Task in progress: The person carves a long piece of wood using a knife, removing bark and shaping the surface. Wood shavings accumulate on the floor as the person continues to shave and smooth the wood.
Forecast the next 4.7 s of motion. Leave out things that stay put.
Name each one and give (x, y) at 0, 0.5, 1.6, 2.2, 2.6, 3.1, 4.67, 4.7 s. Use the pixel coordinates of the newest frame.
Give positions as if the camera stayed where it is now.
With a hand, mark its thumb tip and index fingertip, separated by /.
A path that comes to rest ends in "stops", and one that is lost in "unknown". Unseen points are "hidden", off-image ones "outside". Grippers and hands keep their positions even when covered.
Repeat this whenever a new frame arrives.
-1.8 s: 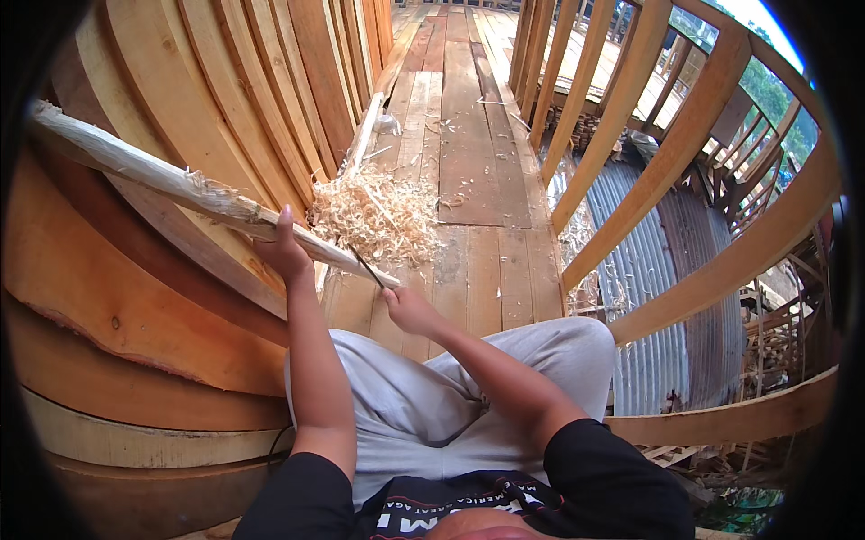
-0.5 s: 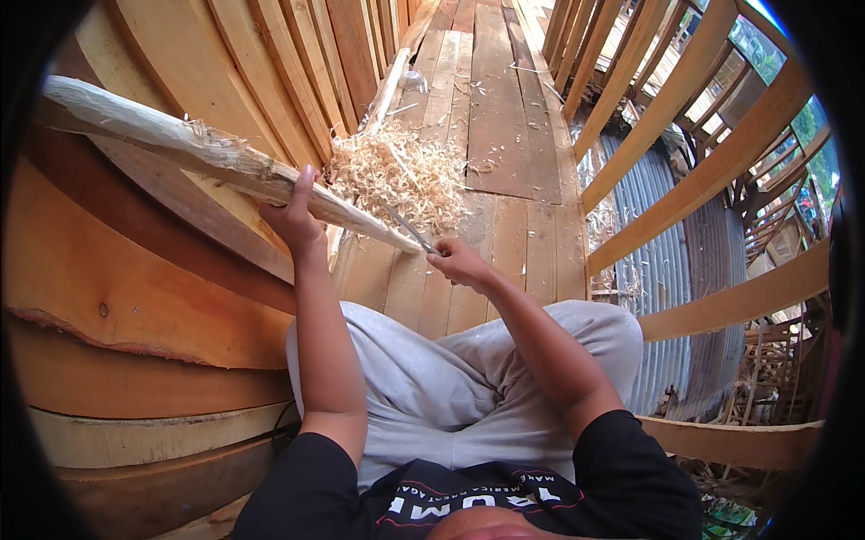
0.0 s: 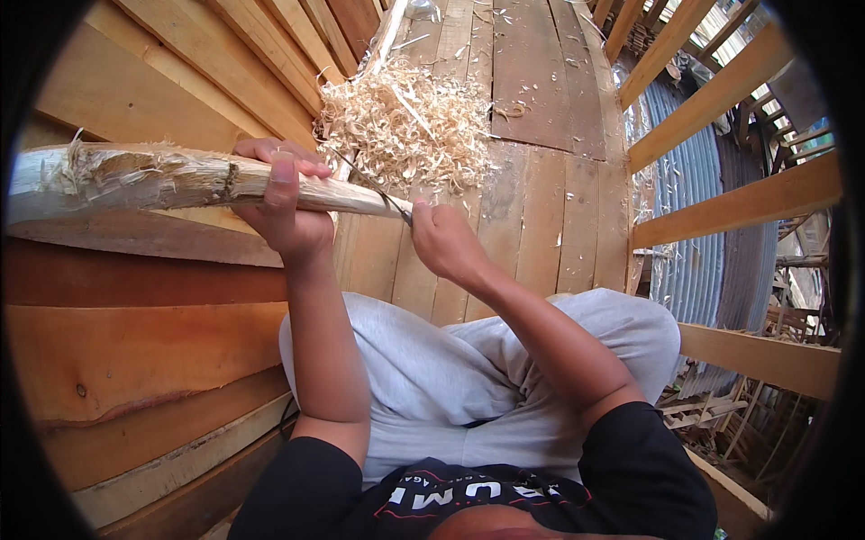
long carved wooden stick: (236, 181) (256, 200) (258, 198) (263, 213) (262, 209) (257, 202) (243, 202) (245, 201)
knife with dark handle: (395, 207) (393, 182) (418, 189) (400, 198) (403, 196) (418, 189) (363, 186) (400, 187)
left hand: (278, 158)/(278, 159) (283, 162)/(286, 168) (276, 161)/(281, 174) (295, 175)/(290, 182) (288, 170)/(290, 181) (280, 161)/(289, 175) (260, 164)/(274, 175) (263, 163)/(276, 173)
right hand: (420, 204)/(424, 237) (431, 197)/(429, 236) (444, 190)/(446, 223) (436, 198)/(439, 224) (438, 194)/(439, 228) (446, 189)/(442, 221) (414, 206)/(423, 225) (418, 201)/(426, 220)

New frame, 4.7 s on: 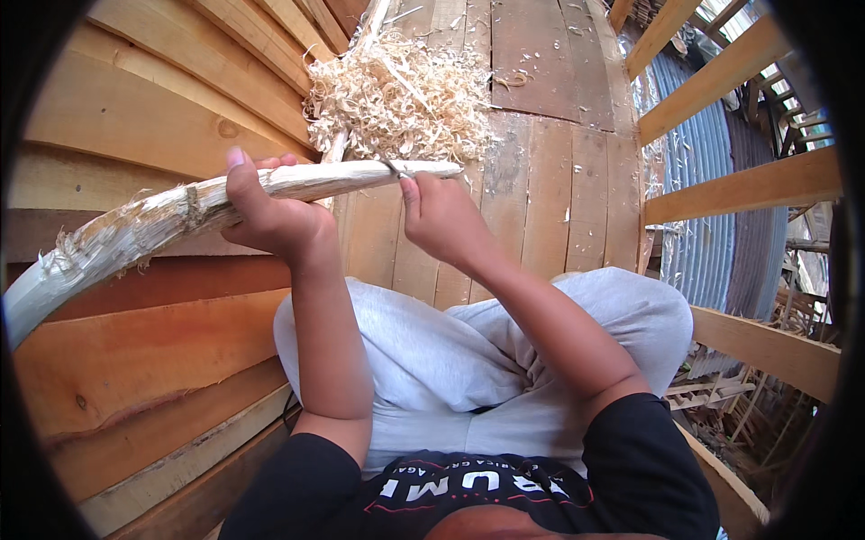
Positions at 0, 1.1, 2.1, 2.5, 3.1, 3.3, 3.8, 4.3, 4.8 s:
knife with dark handle: (389, 166) (371, 171) (402, 171) (404, 171) (401, 162) (402, 164) (406, 169) (417, 173) (378, 171)
right hand: (409, 180)/(419, 200) (408, 200)/(426, 229) (424, 201)/(436, 229) (423, 203)/(435, 230) (418, 184)/(433, 209) (424, 191)/(439, 212) (433, 202)/(451, 217) (441, 193)/(460, 221) (404, 185)/(422, 212)

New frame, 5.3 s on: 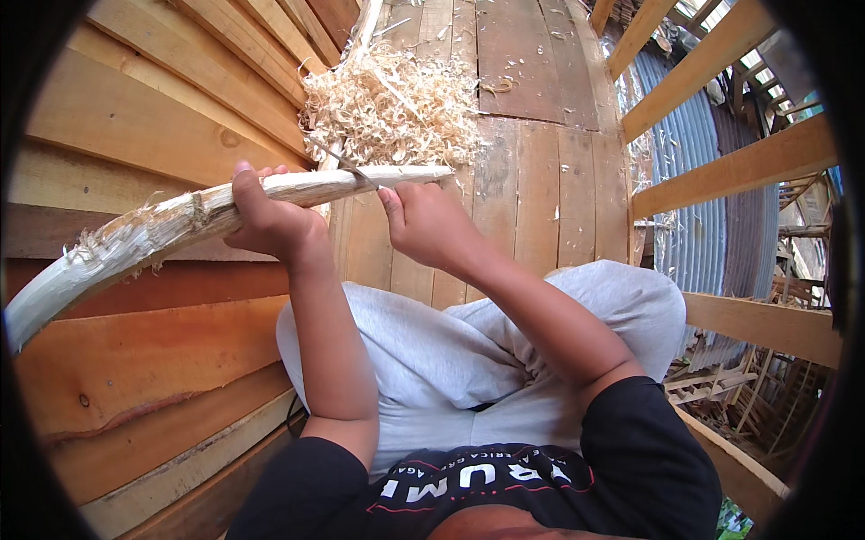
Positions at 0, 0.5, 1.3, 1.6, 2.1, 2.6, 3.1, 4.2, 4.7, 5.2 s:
knife with dark handle: (357, 171) (395, 166) (351, 172) (405, 166) (391, 169) (370, 168) (358, 173) (450, 170) (429, 165) (387, 164)
left hand: (239, 163)/(249, 175) (242, 156)/(252, 170) (242, 165)/(249, 174) (248, 159)/(256, 169) (245, 161)/(255, 171) (243, 165)/(254, 172) (248, 162)/(254, 170) (252, 152)/(265, 162) (258, 159)/(257, 177) (277, 185)/(261, 180)
right hand: (390, 193)/(405, 210) (413, 177)/(423, 200) (386, 195)/(404, 217) (417, 180)/(429, 201) (409, 186)/(423, 210) (401, 193)/(416, 210) (391, 193)/(410, 216) (462, 182)/(473, 209) (443, 176)/(459, 203) (419, 181)/(436, 210)

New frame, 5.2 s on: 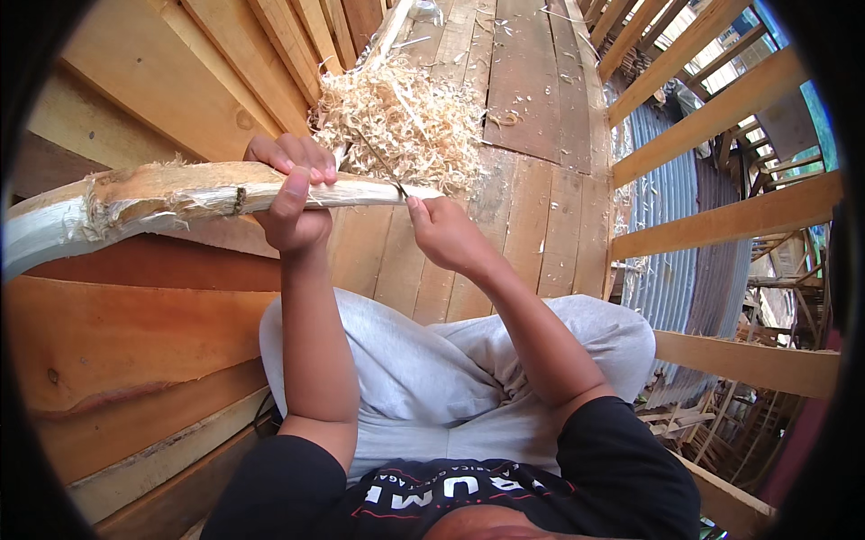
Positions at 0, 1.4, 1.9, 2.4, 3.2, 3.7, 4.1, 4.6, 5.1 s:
long carved wooden stick: (246, 188) (243, 162) (241, 163) (242, 164) (246, 169) (248, 176) (246, 172) (250, 174) (250, 178)
knife with dark handle: (391, 174) (435, 179) (429, 173) (429, 176) (436, 181) (435, 189) (430, 184) (434, 189) (444, 197)
left hand: (301, 175)/(283, 167) (306, 134)/(292, 148) (300, 134)/(288, 149) (299, 133)/(282, 146) (286, 136)/(280, 150) (287, 144)/(279, 152) (284, 142)/(286, 155) (283, 143)/(282, 155) (285, 150)/(278, 158)
right hand: (420, 196)/(429, 226) (450, 200)/(462, 226) (444, 198)/(452, 224) (443, 195)/(455, 222) (449, 203)/(458, 226) (454, 210)/(467, 236) (446, 194)/(461, 214) (447, 206)/(460, 219) (462, 218)/(471, 233)

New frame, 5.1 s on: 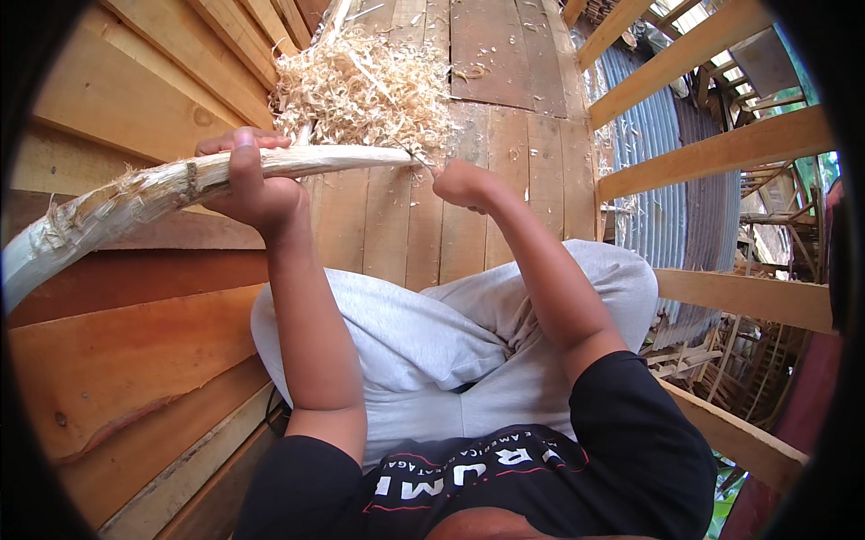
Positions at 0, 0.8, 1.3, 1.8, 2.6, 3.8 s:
long carved wooden stick: (211, 174) (214, 162) (217, 163) (221, 170) (226, 156) (223, 230)
knife with dark handle: (419, 159) (426, 154) (426, 173) (436, 187) (452, 197) (453, 143)
left hand: (242, 138)/(236, 147) (248, 124)/(244, 135) (256, 131)/(249, 135) (266, 138)/(259, 144) (267, 130)/(265, 135) (296, 204)/(273, 185)
right hand: (440, 178)/(452, 192) (436, 165)/(450, 175) (433, 179)/(446, 192) (447, 200)/(458, 210) (458, 205)/(469, 211) (464, 173)/(472, 169)

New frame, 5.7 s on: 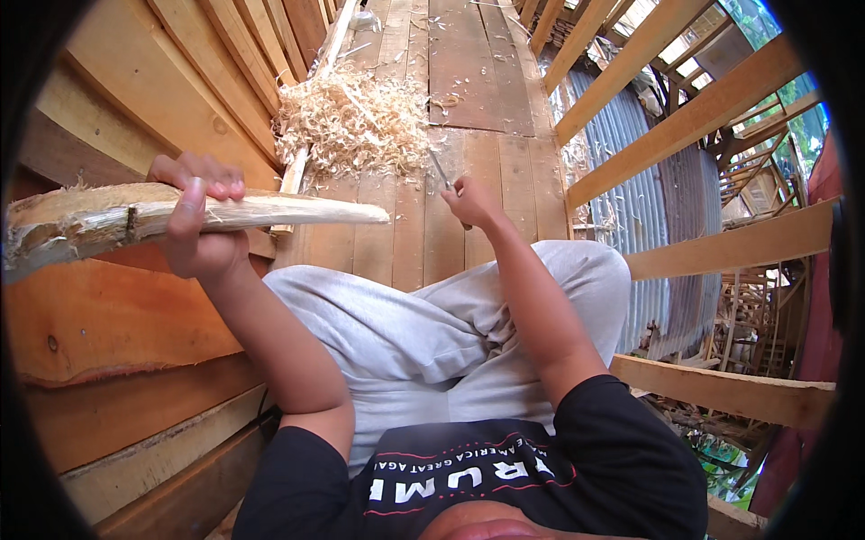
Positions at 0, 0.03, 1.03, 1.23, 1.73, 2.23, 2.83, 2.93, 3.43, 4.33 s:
long carved wooden stick: (162, 213) (163, 214) (173, 203) (175, 201) (181, 195) (178, 193) (175, 194) (180, 190) (215, 166) (228, 156)
knife with dark handle: (442, 173) (447, 170) (438, 188) (464, 210) (442, 173) (416, 176) (408, 207) (402, 187) (370, 153) (371, 191)
left hand: (189, 189)/(191, 188) (189, 190)/(191, 190) (206, 191)/(202, 179) (206, 189)/(202, 179) (214, 177)/(210, 177) (212, 174)/(202, 173) (201, 177)/(196, 176) (211, 168)/(202, 170) (253, 142)/(238, 147) (220, 151)/(222, 118)
right hand: (447, 196)/(456, 202) (454, 194)/(464, 197) (465, 194)/(462, 180) (486, 199)/(483, 187) (468, 188)/(469, 177) (435, 192)/(441, 181) (433, 200)/(438, 195) (427, 195)/(433, 192) (378, 192)/(383, 191) (383, 189)/(389, 220)

